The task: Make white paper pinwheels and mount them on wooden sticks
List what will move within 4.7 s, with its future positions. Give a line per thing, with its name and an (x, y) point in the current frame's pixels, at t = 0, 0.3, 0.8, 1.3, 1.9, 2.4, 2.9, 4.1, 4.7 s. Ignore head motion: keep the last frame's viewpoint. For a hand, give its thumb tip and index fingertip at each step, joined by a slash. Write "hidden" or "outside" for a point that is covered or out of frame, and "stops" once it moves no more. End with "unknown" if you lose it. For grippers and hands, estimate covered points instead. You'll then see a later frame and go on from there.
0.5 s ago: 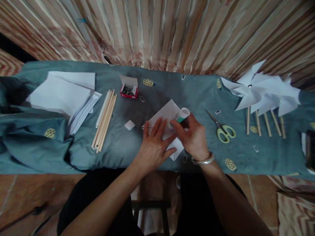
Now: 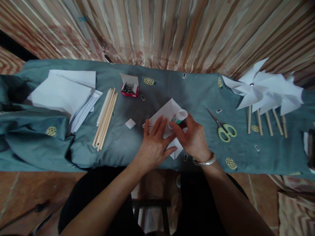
green and white glue stick: (178, 118) (178, 120) (180, 121) (183, 121) (185, 119) (184, 118) (181, 117) (214, 119) (197, 136)
white glue stick cap: (130, 123) (130, 123) (130, 123) (130, 123) (130, 123) (130, 123) (130, 123) hidden (154, 136)
left hand: (176, 149)/(177, 134) (176, 149)/(177, 134) (176, 149)/(177, 133) (176, 149)/(177, 133) (176, 149)/(177, 135) (176, 150)/(177, 135) (176, 149)/(177, 135) (165, 138)/(165, 120) (158, 141)/(154, 129)
right hand: (171, 124)/(175, 122) (172, 125)/(175, 122) (174, 127)/(177, 124) (177, 127)/(180, 125) (178, 125)/(181, 122) (177, 123)/(180, 118) (174, 122)/(177, 119) (214, 116)/(208, 117) (203, 132)/(197, 131)

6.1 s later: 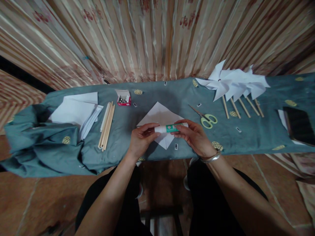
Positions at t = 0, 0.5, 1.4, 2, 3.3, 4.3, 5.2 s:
green and white glue stick: (173, 128) (165, 131) (129, 118) stops
white glue stick cap: (159, 129) (152, 132) (120, 125) stops
left hand: (162, 134)/(159, 126) (160, 136)/(158, 128) (154, 143)/(158, 134) (156, 142)/(158, 137) (157, 130)/(156, 128) (157, 130)/(157, 131) (158, 131)/(159, 130)
right hand: (177, 125)/(176, 124) (168, 128)/(166, 126) (176, 141)/(168, 134) (170, 146)/(166, 133) (170, 130)/(165, 127) (170, 132)/(160, 125) (165, 132)/(160, 125)

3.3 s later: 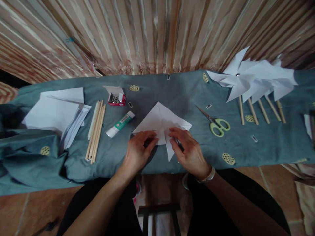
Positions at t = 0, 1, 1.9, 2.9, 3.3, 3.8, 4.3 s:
white slit paper pinwheel sheet: (162, 128) (163, 127) (163, 127) (164, 129) (161, 132) (165, 140) (166, 142)
left hand: (157, 139)/(157, 136) (157, 139)/(158, 139) (159, 141)/(160, 138) (158, 145)/(161, 141) (146, 142)/(153, 137) (169, 164)/(170, 157) (165, 160)/(167, 156)
right hand: (173, 141)/(167, 137) (173, 142)/(162, 133) (168, 140)/(161, 132) (181, 126)/(176, 113) (183, 128)/(181, 118) (185, 144)/(183, 136) (191, 150)/(180, 143)

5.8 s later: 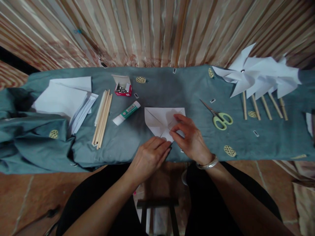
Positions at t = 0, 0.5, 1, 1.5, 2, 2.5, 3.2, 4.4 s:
left hand: (169, 150)/(172, 144) (169, 151)/(172, 144) (169, 150)/(172, 143) (169, 150)/(172, 144) (170, 149)/(172, 145) (166, 149)/(170, 144) (149, 135)/(156, 131) (171, 144)/(173, 142)
right hand: (172, 132)/(172, 134) (172, 132)/(171, 134) (172, 132)/(170, 132) (171, 134)/(163, 132) (171, 137)/(157, 129) (171, 134)/(158, 132) (187, 117)/(182, 112) (196, 135)/(188, 125)

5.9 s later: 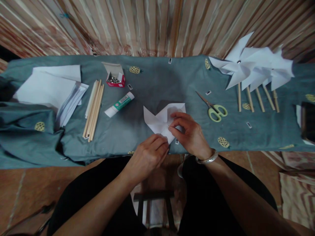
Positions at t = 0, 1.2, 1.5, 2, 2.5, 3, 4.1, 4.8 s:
white slit paper pinwheel sheet: (164, 123) (165, 122) (164, 122) (166, 123) (166, 124) (165, 122) (168, 127) (170, 126)
left hand: (169, 149)/(171, 148) (168, 149)/(170, 147) (168, 149)/(170, 147) (166, 148)/(168, 145) (171, 147)/(173, 140) (172, 143)/(174, 137) (154, 131)/(161, 129) (174, 146)/(175, 143)
right hand: (172, 127)/(171, 130) (172, 128)/(168, 128) (173, 129)/(164, 128) (175, 136)/(161, 125) (173, 135)/(161, 125) (175, 133)/(163, 125) (188, 130)/(185, 128) (207, 136)/(192, 127)

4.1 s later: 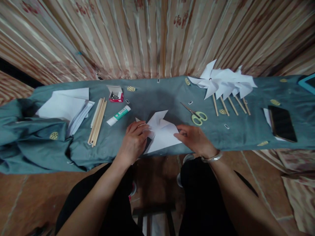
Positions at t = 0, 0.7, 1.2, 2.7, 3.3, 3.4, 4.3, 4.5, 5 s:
left hand: (147, 136)/(153, 134) (163, 147)/(165, 144) (161, 152)/(163, 149) (161, 153)/(165, 147) (161, 153)/(165, 149) (161, 153)/(165, 149) (158, 150)/(163, 145) (153, 145)/(156, 140) (142, 132)/(143, 129)
right hand: (175, 134)/(173, 132) (189, 136)/(177, 130) (175, 142)/(173, 142) (166, 136)/(163, 136) (166, 136)/(161, 135) (166, 136)/(160, 134) (168, 143)/(157, 136) (167, 144)/(156, 135) (166, 140)/(158, 135)

